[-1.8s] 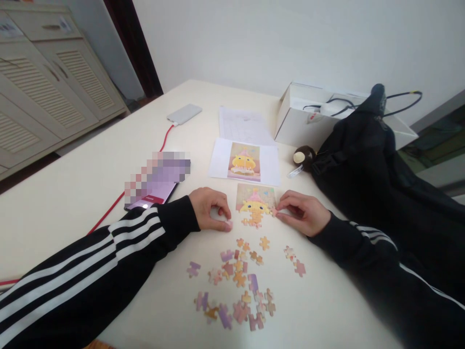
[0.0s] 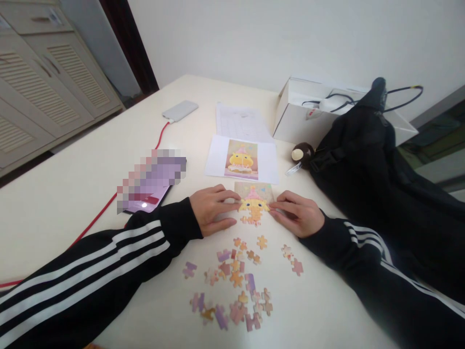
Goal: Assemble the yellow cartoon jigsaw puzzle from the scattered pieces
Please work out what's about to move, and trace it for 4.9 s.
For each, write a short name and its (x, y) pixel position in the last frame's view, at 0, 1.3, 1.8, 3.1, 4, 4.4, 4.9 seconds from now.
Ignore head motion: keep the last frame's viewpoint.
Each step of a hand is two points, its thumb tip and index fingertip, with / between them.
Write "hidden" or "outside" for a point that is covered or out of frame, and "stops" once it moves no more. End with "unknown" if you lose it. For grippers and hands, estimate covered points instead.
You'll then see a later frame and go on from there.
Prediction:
left hand: (234, 221)/(241, 209) (236, 222)/(239, 210) (230, 211)/(237, 195) (236, 232)/(242, 220) (237, 238)/(245, 230) (238, 240)/(246, 228) (222, 211)/(230, 211)
right hand: (273, 211)/(267, 208) (284, 207)/(272, 210) (279, 207)/(273, 201) (262, 234)/(252, 216) (264, 237)/(253, 221) (266, 228)/(256, 212) (283, 193)/(280, 193)

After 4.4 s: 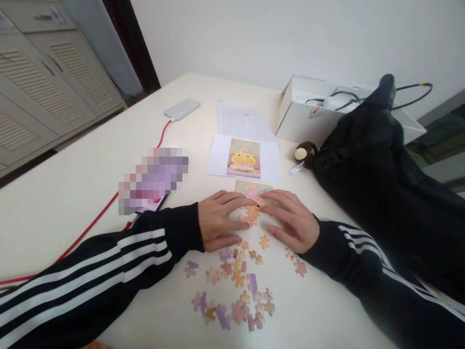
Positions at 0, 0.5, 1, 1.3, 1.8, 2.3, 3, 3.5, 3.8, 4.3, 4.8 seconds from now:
yellow-orange puzzle piece: (264, 241) (264, 241) (264, 241) (263, 243) (264, 241) (263, 233) (263, 218) (261, 214) stops
left hand: (240, 240)/(248, 228) (224, 211)/(231, 211) (224, 221)/(232, 217) (220, 225)/(232, 220) (217, 223)/(232, 222) (224, 226)/(226, 222) (225, 225)/(232, 221) (225, 225)/(231, 221) (225, 225)/(232, 222) (229, 229)/(226, 225) (226, 233)/(228, 223)
right hand: (268, 228)/(258, 212) (285, 194)/(282, 193) (282, 199)/(279, 197) (268, 240)/(270, 236) (267, 244)/(269, 241) (267, 234)/(266, 233) (266, 217)/(263, 215) (269, 218)/(260, 216) (283, 205)/(276, 209) (285, 195)/(282, 198) (238, 283)/(228, 273)

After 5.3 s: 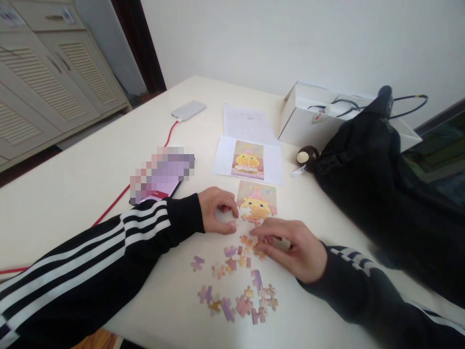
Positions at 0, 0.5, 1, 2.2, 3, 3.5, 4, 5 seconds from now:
yellow-orange puzzle piece: (254, 239) (261, 213) (279, 188) (260, 207) (268, 215) (269, 213) (262, 200) (262, 213)
left hand: (234, 227)/(235, 218) (250, 210)/(255, 203) (245, 196)/(245, 194) (259, 206)/(261, 204) (252, 204)/(253, 202) (252, 207)/(253, 205) (253, 201)/(256, 199) (255, 210)/(255, 210)
right hand: (258, 243)/(253, 245) (262, 215)/(264, 212) (281, 188)/(278, 189) (266, 207)/(260, 207) (268, 215)/(268, 218) (269, 213)/(268, 217) (268, 202)/(263, 204) (266, 216)/(262, 215)

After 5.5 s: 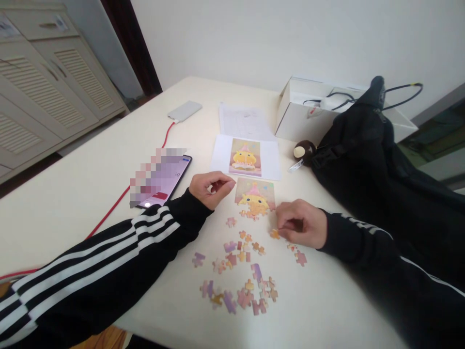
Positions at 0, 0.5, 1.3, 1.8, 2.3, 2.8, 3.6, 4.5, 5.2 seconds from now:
yellow-orange puzzle piece: (264, 208) (264, 208) (267, 208) (267, 208) (266, 209) (265, 208) (283, 209) hidden hidden
left hand: (234, 183)/(234, 187) (231, 177)/(231, 181) (240, 200)/(250, 198) (238, 195)/(247, 194) (243, 210)/(257, 210) (245, 207)/(260, 206) (244, 204)/(259, 202) (242, 202)/(259, 197) (245, 209)/(257, 206)
right hand: (277, 228)/(286, 234) (282, 199)/(283, 205) (268, 214)/(267, 209) (268, 212)/(266, 213) (267, 212)/(265, 213) (268, 210)/(266, 212) (283, 207)/(286, 213) (273, 229)/(277, 229) (272, 226)/(275, 232)

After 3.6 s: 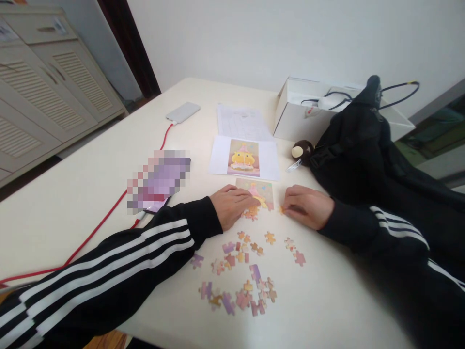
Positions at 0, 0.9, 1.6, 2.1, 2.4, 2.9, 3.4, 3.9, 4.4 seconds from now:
yellow-orange puzzle piece: (270, 238) (272, 230) (267, 230) (267, 209) (264, 209) stops
left hand: (242, 206)/(258, 203) (241, 203)/(257, 197) (244, 210)/(256, 207) (243, 210)/(256, 210) (243, 211)/(254, 211) (243, 211)/(253, 211) (243, 209)/(254, 211) (236, 194)/(251, 192) (234, 185)/(242, 184)
right hand: (282, 208)/(284, 213) (272, 230)/(275, 230) (271, 226)/(273, 232) (271, 211)/(270, 214) (268, 212)/(267, 215) (266, 210)/(262, 211) (266, 212)/(260, 211) (273, 210)/(262, 211) (276, 206)/(264, 208)

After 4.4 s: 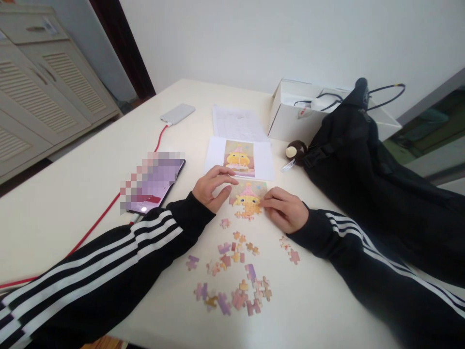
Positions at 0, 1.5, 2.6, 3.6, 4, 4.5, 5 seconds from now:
orange and pink puzzle piece: (239, 237) (239, 237) (241, 235) (250, 207) (258, 219) (261, 220) (254, 215)
left hand: (229, 186)/(237, 184) (226, 190)/(233, 188) (240, 232)/(238, 232) (250, 209)/(250, 203) (258, 213)/(259, 203) (260, 220)/(255, 197) (248, 209)/(251, 201)
right hand: (270, 206)/(259, 208) (287, 178)/(285, 177) (283, 180)/(280, 180) (265, 220)/(264, 216) (264, 225)/(261, 220) (263, 225)/(262, 220) (263, 218)/(263, 213)

